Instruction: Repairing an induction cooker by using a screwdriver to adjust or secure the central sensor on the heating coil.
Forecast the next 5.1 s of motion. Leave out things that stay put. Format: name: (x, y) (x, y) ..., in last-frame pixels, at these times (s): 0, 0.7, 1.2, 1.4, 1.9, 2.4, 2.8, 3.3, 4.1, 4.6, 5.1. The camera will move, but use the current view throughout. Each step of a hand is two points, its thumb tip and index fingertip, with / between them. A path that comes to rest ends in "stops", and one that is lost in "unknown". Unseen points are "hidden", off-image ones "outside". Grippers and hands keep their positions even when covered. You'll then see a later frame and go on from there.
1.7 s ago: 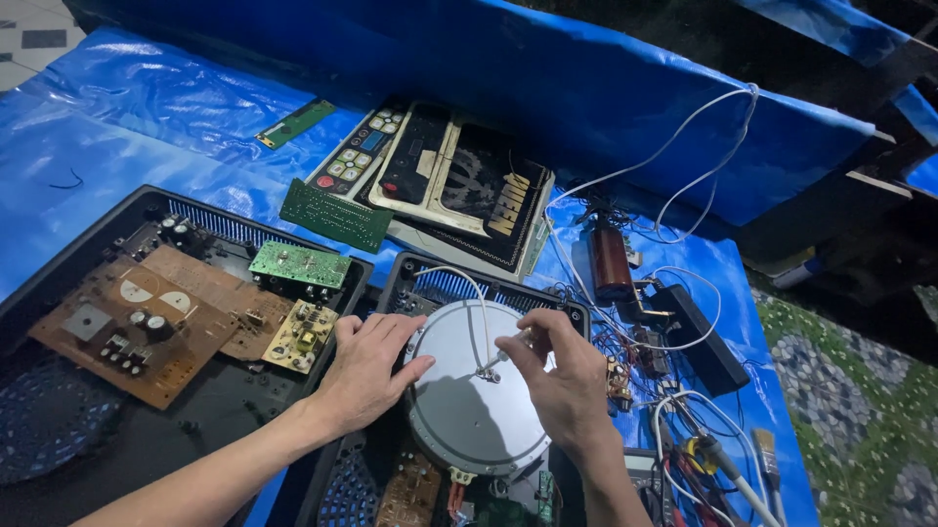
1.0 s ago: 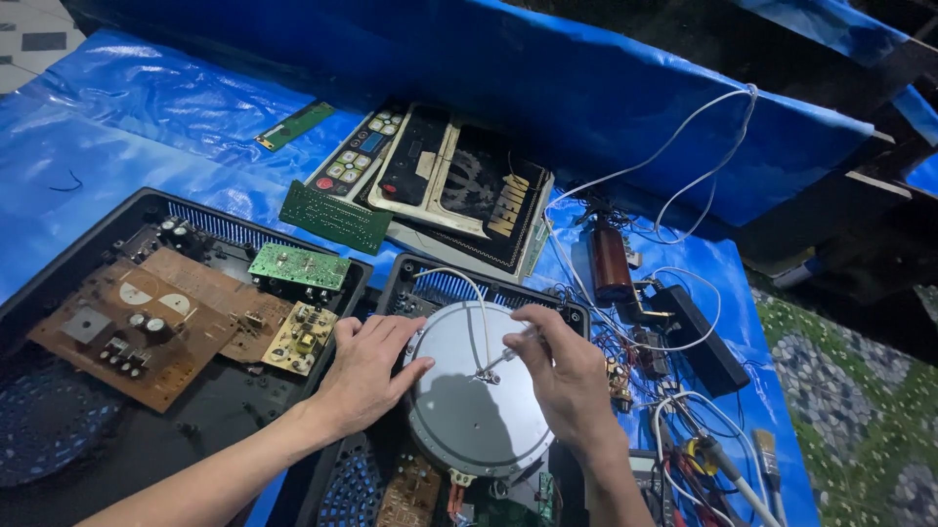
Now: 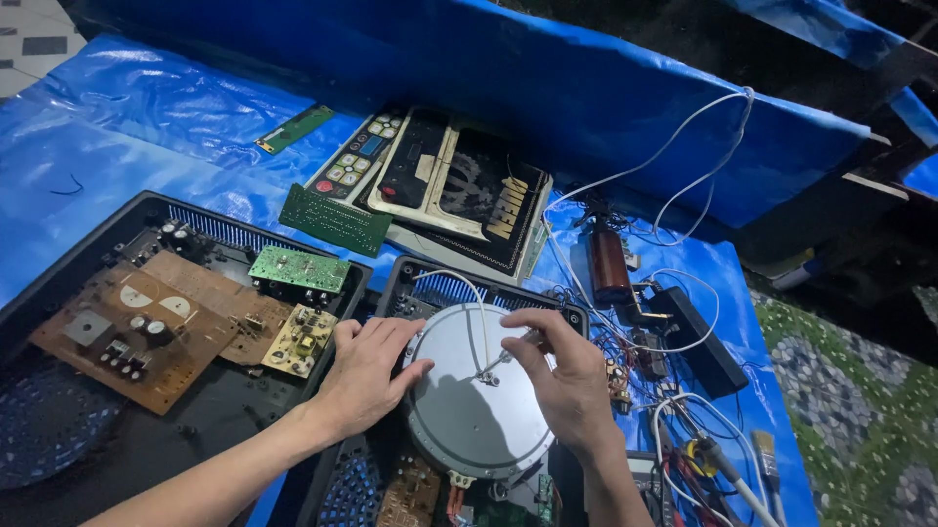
slim screwdriver with a clear handle: (507, 354) (509, 355) (503, 352) (505, 355) (548, 369) (539, 362) (538, 360) (536, 363) (533, 363) (559, 350) (519, 365)
right hand: (506, 347)/(509, 322) (517, 347)/(503, 310) (510, 335)/(505, 327) (524, 332)/(513, 328) (585, 345)/(571, 341) (563, 332)/(551, 332) (561, 331)/(550, 330) (555, 335)/(547, 326) (544, 345)/(541, 341) (570, 342)/(570, 336) (533, 355)/(529, 349)

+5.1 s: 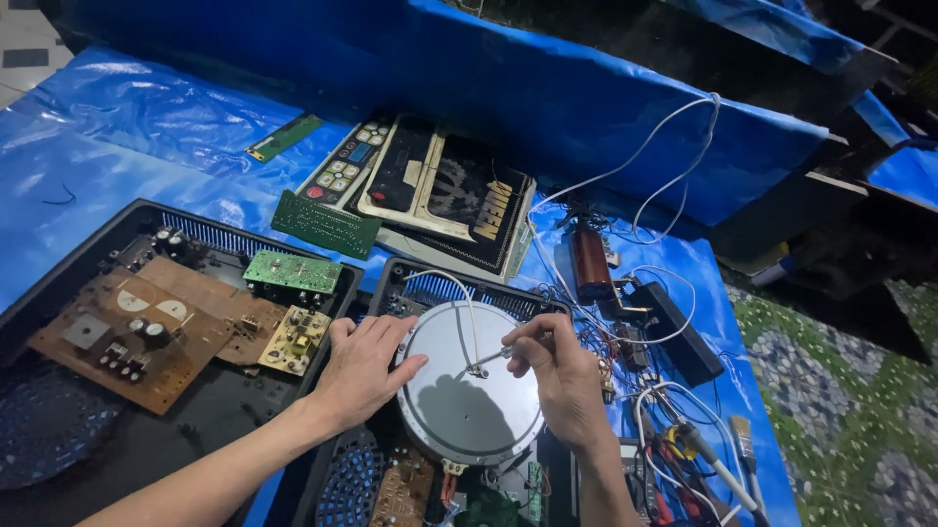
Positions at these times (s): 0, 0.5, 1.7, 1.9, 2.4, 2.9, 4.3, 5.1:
slim screwdriver with a clear handle: (509, 351) (508, 351) (498, 349) (500, 351) (500, 351) (507, 347) (570, 376) (566, 351)
left hand: (423, 358)/(414, 318) (423, 358)/(414, 318) (424, 360)/(415, 319) (426, 360)/(416, 319) (425, 360)/(415, 320) (426, 359)/(417, 318) outside (453, 404)/(454, 366)
right hand: (521, 342)/(518, 336) (519, 341)/(517, 335) (495, 338)/(504, 336) (505, 347)/(500, 321) (500, 344)/(504, 329) (510, 342)/(514, 320) (632, 355)/(610, 340) (588, 335)/(599, 312)

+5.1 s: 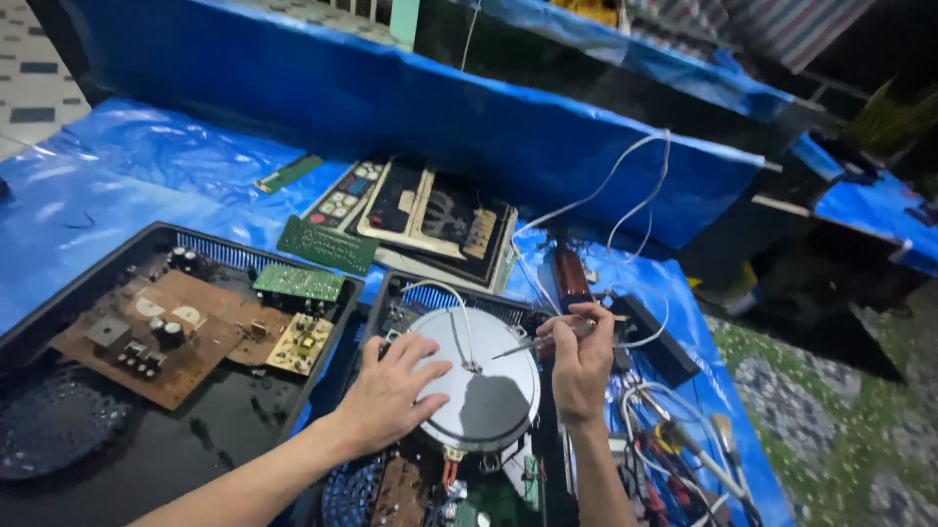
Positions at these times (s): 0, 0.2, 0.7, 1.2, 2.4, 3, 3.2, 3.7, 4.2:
slim screwdriver with a clear handle: (544, 341) (531, 340) (523, 346) (516, 346) (499, 345) (497, 347) (498, 346) (498, 347) (509, 349)
right hand: (561, 326)/(570, 307) (551, 324)/(558, 309) (544, 327)/(551, 313) (523, 335)/(532, 316) (496, 344)/(510, 324) (501, 343)/(509, 323) (499, 344)/(511, 322) (498, 346)/(508, 335) (516, 341)/(524, 332)

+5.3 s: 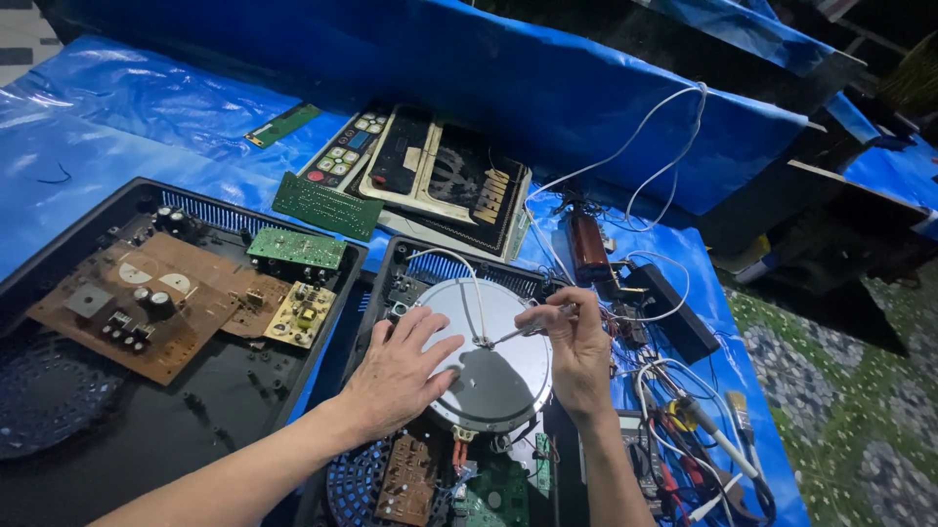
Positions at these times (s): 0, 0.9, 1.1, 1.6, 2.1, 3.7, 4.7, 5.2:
slim screwdriver with a clear handle: (532, 326) (527, 324) (521, 326) (520, 325) (522, 326) (596, 468) (542, 331) (538, 331)
right hand: (549, 311)/(548, 301) (545, 317)/(546, 309) (533, 320)/(534, 313) (532, 318)/(535, 310) (527, 320)/(537, 310) (625, 426)/(632, 396) (558, 322)/(560, 308) (551, 317)/(558, 309)

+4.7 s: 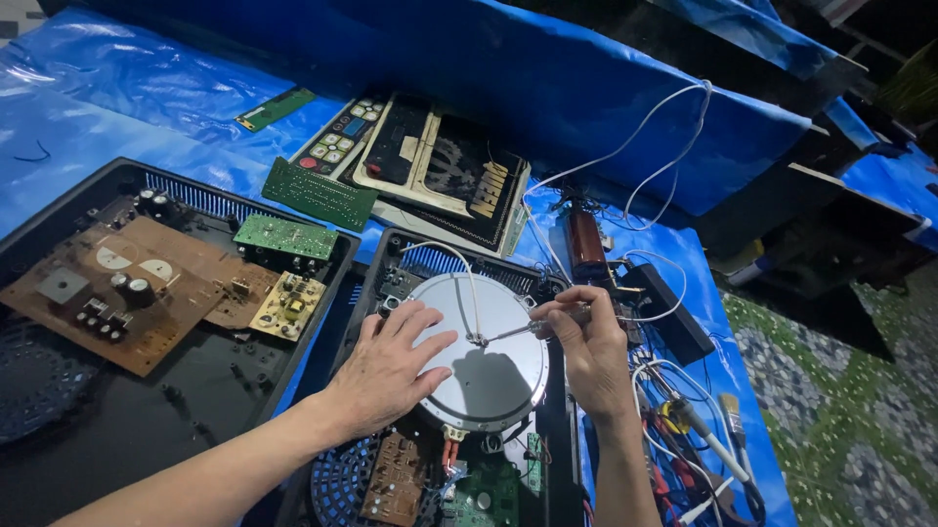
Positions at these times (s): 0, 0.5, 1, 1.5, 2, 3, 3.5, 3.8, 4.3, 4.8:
slim screwdriver with a clear handle: (536, 325) (533, 325) (534, 324) (516, 328) (518, 327) (515, 322) (533, 323) stops
right hand: (553, 316)/(556, 302) (546, 310)/(554, 302) (551, 313)/(557, 308) (521, 323)/(529, 310) (524, 317)/(536, 306) (516, 311)/(535, 299) (541, 311)/(555, 294) (540, 310)/(553, 292) (547, 308)/(558, 289) (548, 307)/(561, 285)

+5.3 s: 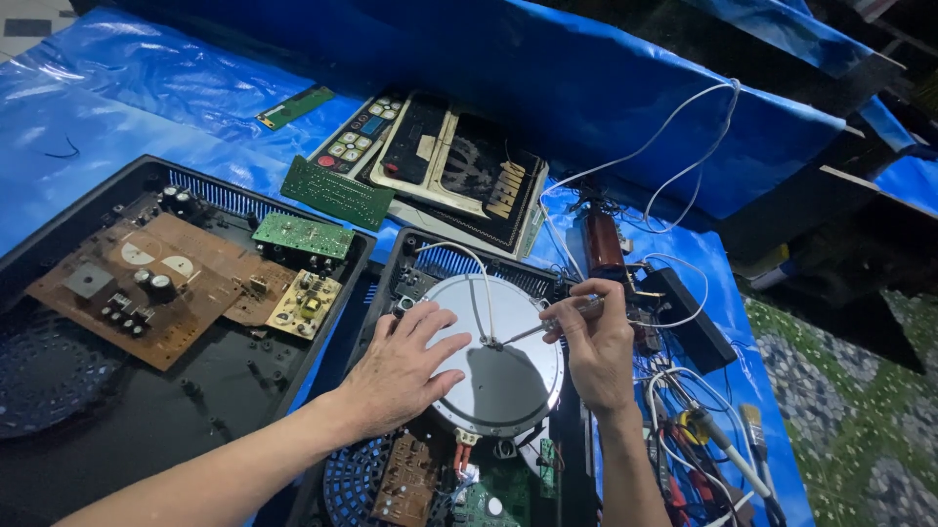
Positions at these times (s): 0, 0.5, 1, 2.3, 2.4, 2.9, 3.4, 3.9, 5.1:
slim screwdriver with a clear handle: (548, 325) (545, 326) (540, 327) (578, 330) (547, 327) (522, 326) (521, 327) (520, 328) (564, 320)
right hand: (560, 307)/(572, 291) (561, 315)/(557, 299) (565, 304)/(561, 301) (593, 317)/(604, 295) (559, 318)/(569, 298) (530, 320)/(536, 298) (528, 321)/(533, 297) (526, 325)/(522, 317) (573, 308)/(578, 301)

